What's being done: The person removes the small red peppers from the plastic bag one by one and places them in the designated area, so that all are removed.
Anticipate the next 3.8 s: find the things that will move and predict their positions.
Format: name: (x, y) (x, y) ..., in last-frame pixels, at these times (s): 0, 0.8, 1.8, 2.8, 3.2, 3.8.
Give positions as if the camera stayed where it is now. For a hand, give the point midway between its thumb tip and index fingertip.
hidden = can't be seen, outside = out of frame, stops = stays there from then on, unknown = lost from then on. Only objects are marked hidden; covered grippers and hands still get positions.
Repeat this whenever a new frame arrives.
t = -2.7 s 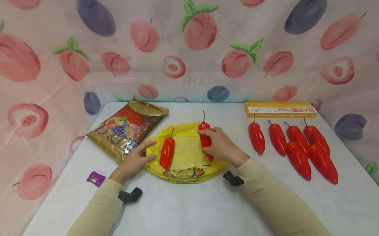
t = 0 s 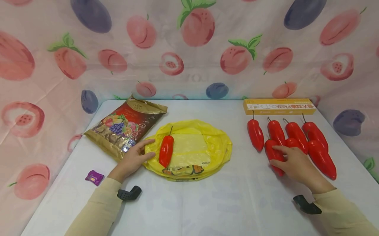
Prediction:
right hand: (272, 156) (273, 153) (211, 141) (170, 146) (165, 146) (162, 147)

